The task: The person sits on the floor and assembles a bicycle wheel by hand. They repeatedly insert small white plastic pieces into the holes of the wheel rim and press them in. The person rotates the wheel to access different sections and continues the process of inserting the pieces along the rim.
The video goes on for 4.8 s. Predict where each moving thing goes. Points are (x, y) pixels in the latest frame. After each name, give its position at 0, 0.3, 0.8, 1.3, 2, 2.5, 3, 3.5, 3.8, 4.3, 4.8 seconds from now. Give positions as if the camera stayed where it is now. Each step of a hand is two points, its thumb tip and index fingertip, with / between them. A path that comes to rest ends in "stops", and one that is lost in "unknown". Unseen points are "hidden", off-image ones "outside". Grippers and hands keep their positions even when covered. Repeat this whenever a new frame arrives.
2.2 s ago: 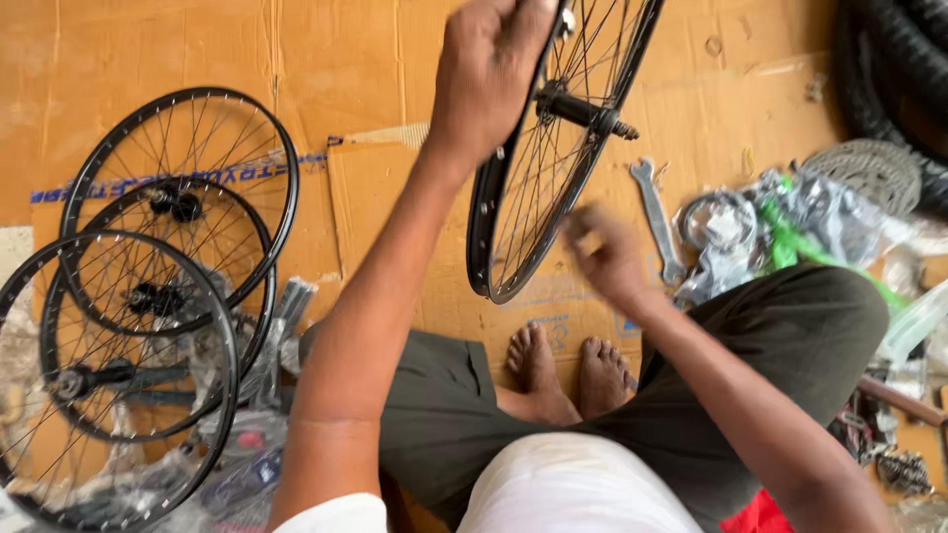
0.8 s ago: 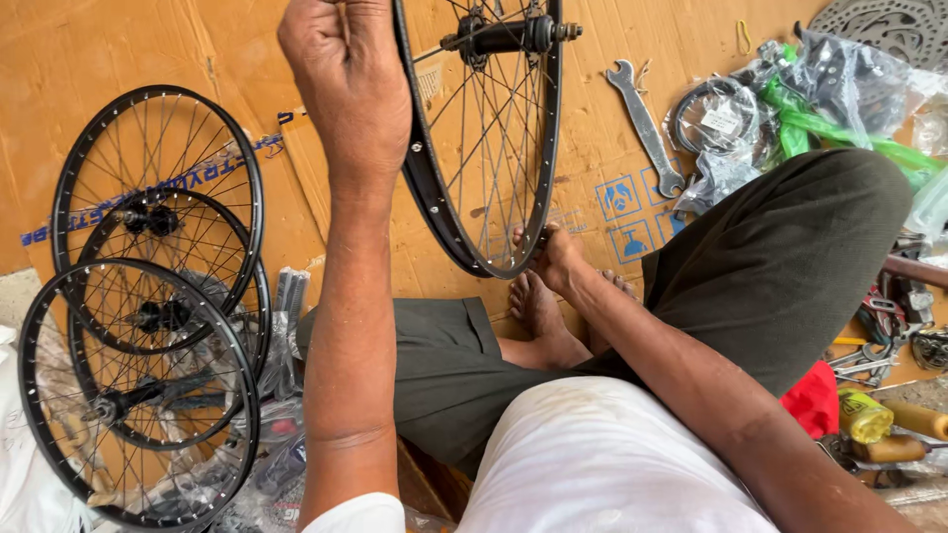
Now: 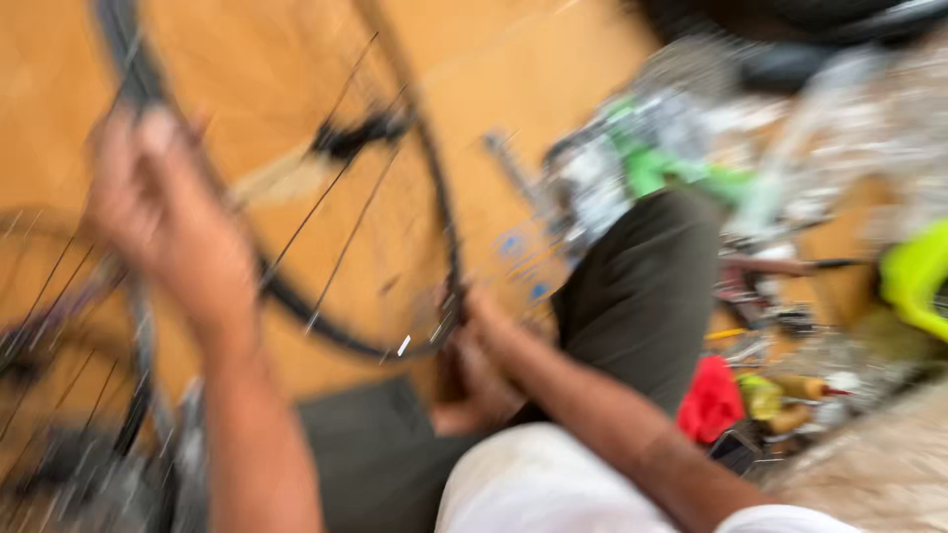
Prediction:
black spoked bicycle wheel: (318, 133) (314, 154) (340, 138) (328, 227) (317, 234) (304, 240) (308, 252) (293, 273) (301, 259) (303, 254) (294, 262)
small silver spoke key: hidden hidden (473, 283) (496, 204) (334, 326) hidden hidden hidden hidden hidden hidden
left hand: (154, 124)/(186, 123) (164, 154)/(200, 166) (143, 127)/(202, 150) (267, 324)/(255, 275) (273, 379)/(263, 314) (264, 375)/(221, 338) (267, 358)/(230, 312) (257, 366)/(209, 328) (262, 366)/(218, 325) (256, 365)/(207, 331) (256, 371)/(207, 337)
right hand: (455, 274)/(440, 286) (447, 273)/(442, 289) (477, 266)/(472, 266) (480, 229)/(480, 213) (343, 338)/(323, 289) (347, 273)/(338, 248) (343, 257)/(336, 242) (368, 274)/(341, 254) (370, 263)/(369, 249) (357, 255)/(353, 232) (358, 269)/(346, 252)

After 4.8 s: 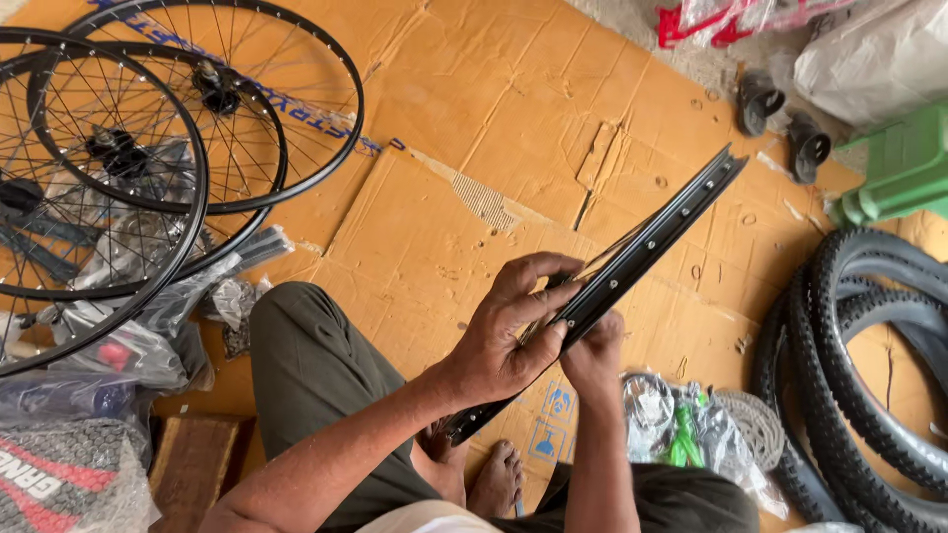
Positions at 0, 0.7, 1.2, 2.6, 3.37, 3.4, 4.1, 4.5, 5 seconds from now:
black spoked bicycle wheel: (592, 296) (593, 302) (600, 305) (640, 311) (650, 320) (652, 318) (643, 301) (639, 297) (635, 287)
left hand: (562, 325)/(582, 287) (566, 333)/(587, 294) (560, 335)/(575, 296) (553, 350)/(572, 316) (565, 359)/(585, 326) (565, 357)/(584, 325) (558, 382)/(574, 364) (562, 383)/(572, 361) (568, 381)/(574, 361)
right hand: (555, 327)/(564, 312) (557, 338)/(563, 318) (577, 315)/(566, 309) (530, 359)/(545, 338) (538, 370)/(552, 347) (544, 382)/(558, 354) (581, 336)/(593, 323) (580, 343)/(590, 324) (611, 359)/(614, 336)

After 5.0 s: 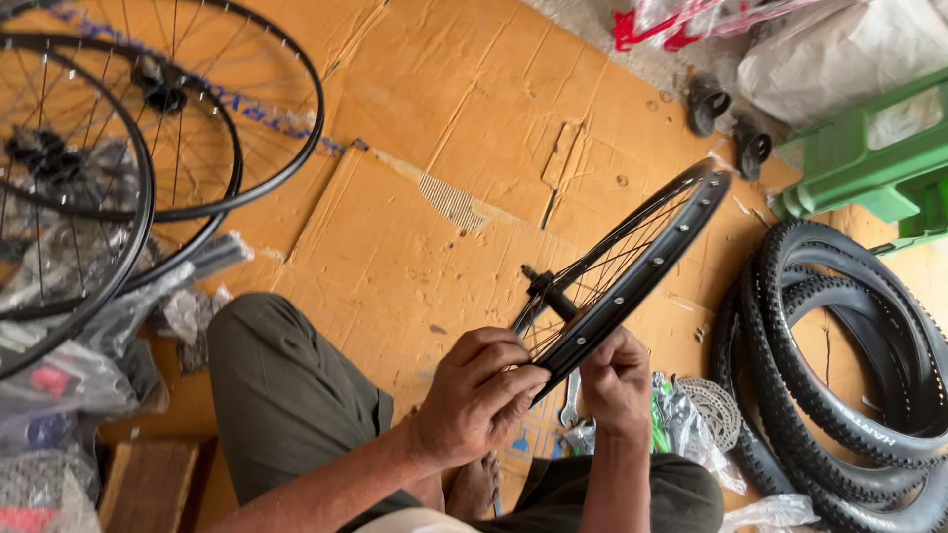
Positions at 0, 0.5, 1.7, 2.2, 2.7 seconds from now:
right hand: (580, 360)/(581, 336) (561, 341)/(568, 330) (536, 367)/(519, 346) (501, 371)/(513, 343) (521, 330)/(532, 313)

